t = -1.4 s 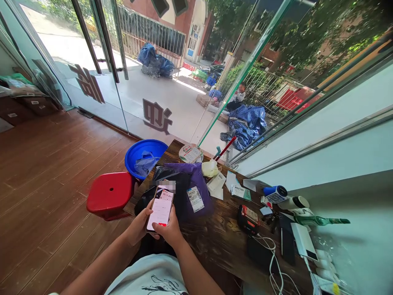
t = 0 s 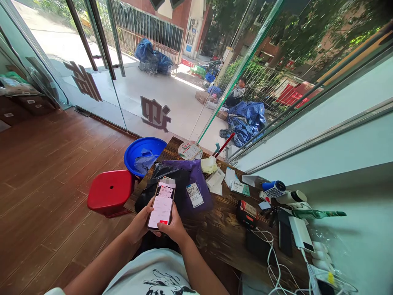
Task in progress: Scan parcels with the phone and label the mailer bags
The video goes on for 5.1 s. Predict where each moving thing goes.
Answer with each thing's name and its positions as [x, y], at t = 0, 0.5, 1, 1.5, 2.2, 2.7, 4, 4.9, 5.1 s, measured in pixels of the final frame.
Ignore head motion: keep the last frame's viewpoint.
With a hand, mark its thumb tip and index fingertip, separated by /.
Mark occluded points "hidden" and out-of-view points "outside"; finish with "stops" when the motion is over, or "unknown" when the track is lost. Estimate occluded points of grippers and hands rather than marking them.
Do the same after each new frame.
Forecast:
smartphone: [162, 206] [164, 206] [166, 205] [170, 211] [181, 219] [183, 220] stops
left hand: [157, 209]/[160, 194] [158, 209]/[162, 193] [160, 213]/[162, 193] [160, 221]/[166, 198] [171, 228]/[174, 201] [173, 230]/[179, 203] [173, 231]/[178, 203] [177, 233]/[176, 204] [180, 236]/[176, 203]
right hand: [157, 225]/[164, 200] [163, 222]/[166, 199] [168, 218]/[167, 199] [173, 217]/[171, 203] [184, 225]/[182, 211] [184, 233]/[185, 211] [186, 228]/[185, 211] [182, 233]/[184, 211] [183, 233]/[184, 210]

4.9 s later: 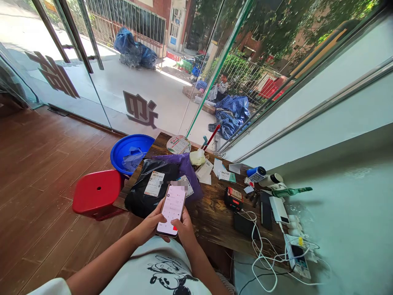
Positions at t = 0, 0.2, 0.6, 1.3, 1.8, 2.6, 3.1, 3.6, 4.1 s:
smartphone: [171, 211] [171, 210] [171, 210] [171, 209] [170, 209] [168, 208] [173, 207] [207, 218] [214, 220]
left hand: [166, 221]/[166, 196] [170, 223]/[165, 195] [166, 221]/[167, 196] [163, 216]/[167, 195] [163, 213]/[167, 195] [161, 210]/[166, 194] [169, 209]/[170, 198] [195, 213]/[193, 212] [231, 203]/[227, 198]
right hand: [172, 221]/[173, 201] [173, 220]/[173, 201] [175, 211]/[173, 201] [178, 212]/[172, 202] [176, 218]/[172, 203] [168, 223]/[170, 201] [166, 217]/[174, 203] [198, 224]/[208, 219] [231, 212]/[235, 208]

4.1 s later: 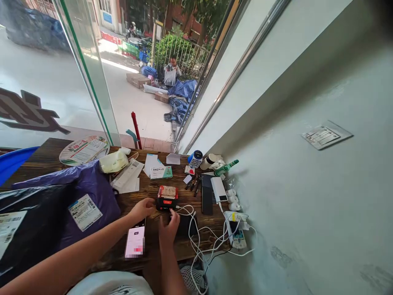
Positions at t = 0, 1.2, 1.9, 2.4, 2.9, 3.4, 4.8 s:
smartphone: [135, 241] [135, 241] [135, 241] [135, 241] [135, 241] [135, 241] [109, 232]
small white number sticker: hidden hidden hidden hidden [77, 222] outside outside
left hand: [155, 210]/[155, 203] [170, 199]/[170, 198] [172, 198]/[171, 198] [173, 198]/[172, 199] [86, 216]/[86, 223] outside [50, 264]/[89, 231]
right hand: [162, 218]/[169, 210] [170, 205]/[176, 194] [170, 204]/[177, 194] [170, 204]/[176, 195] [172, 204]/[178, 196] [154, 212]/[169, 203] [57, 269]/[93, 236]

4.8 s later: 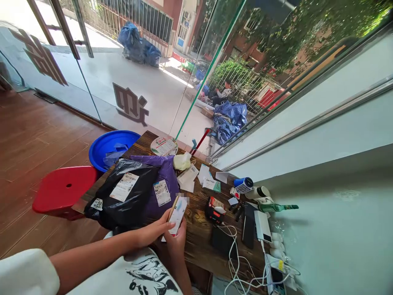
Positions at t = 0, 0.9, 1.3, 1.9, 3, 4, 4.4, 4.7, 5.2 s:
smartphone: [177, 215] [178, 217] [177, 217] [174, 216] [175, 215] [164, 209] stops
left hand: [173, 221]/[175, 208] [180, 213]/[178, 204] [179, 211]/[179, 204] [178, 220]/[176, 204] [171, 236]/[174, 203] [165, 213]/[163, 203] stops
right hand: [167, 225]/[176, 213] [185, 212]/[184, 205] [189, 217]/[184, 207] [187, 224]/[180, 209] [185, 216]/[179, 206] [175, 200]/[165, 201] stops

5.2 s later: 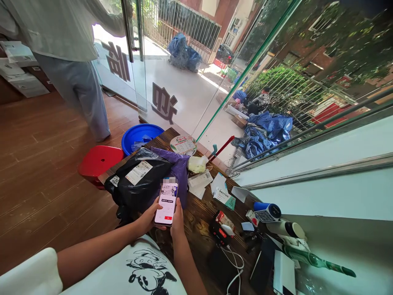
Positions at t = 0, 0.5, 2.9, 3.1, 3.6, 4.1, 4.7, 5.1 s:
smartphone: [166, 203] [167, 205] [180, 234] [184, 234] [185, 233] [176, 228] stops
black mailer bag: [138, 180] [138, 180] [134, 173] [134, 180] [134, 183] stops
left hand: [164, 208]/[165, 196] [164, 206]/[168, 195] [139, 181]/[137, 180] [150, 195]/[149, 191] [181, 240]/[183, 228] [176, 218]/[184, 211] [175, 221]/[184, 213] [178, 224]/[186, 216]
right hand: [178, 197]/[169, 196] [164, 219]/[171, 197] [184, 215]/[189, 216] [177, 233]/[195, 239] [173, 237]/[182, 231] [189, 210]/[189, 208] [192, 213]/[189, 213] [192, 215]/[188, 215]

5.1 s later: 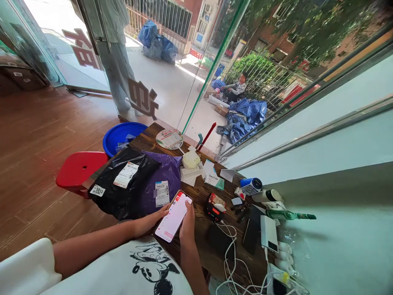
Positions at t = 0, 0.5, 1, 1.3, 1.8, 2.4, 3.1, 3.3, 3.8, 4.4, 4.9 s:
smartphone: [174, 216] [173, 213] [173, 214] [172, 214] [171, 212] [171, 211] stops
left hand: [172, 210]/[180, 203] [161, 223]/[171, 198] [160, 225]/[171, 197] [161, 225]/[172, 197] [162, 225]/[169, 196] [163, 223]/[170, 195] [162, 222]/[169, 194] [164, 221]/[167, 193] [163, 219]/[169, 192] [162, 217]/[169, 194] [162, 215]/[169, 194]
right hand: [186, 201]/[182, 201] [176, 220]/[177, 207] [174, 217]/[177, 204] [172, 220]/[176, 205] [177, 219]/[177, 205] [172, 223]/[175, 202] [170, 222]/[175, 201] [169, 222]/[175, 202] [164, 223]/[174, 201] [175, 216]/[174, 200] [184, 203]/[176, 203]

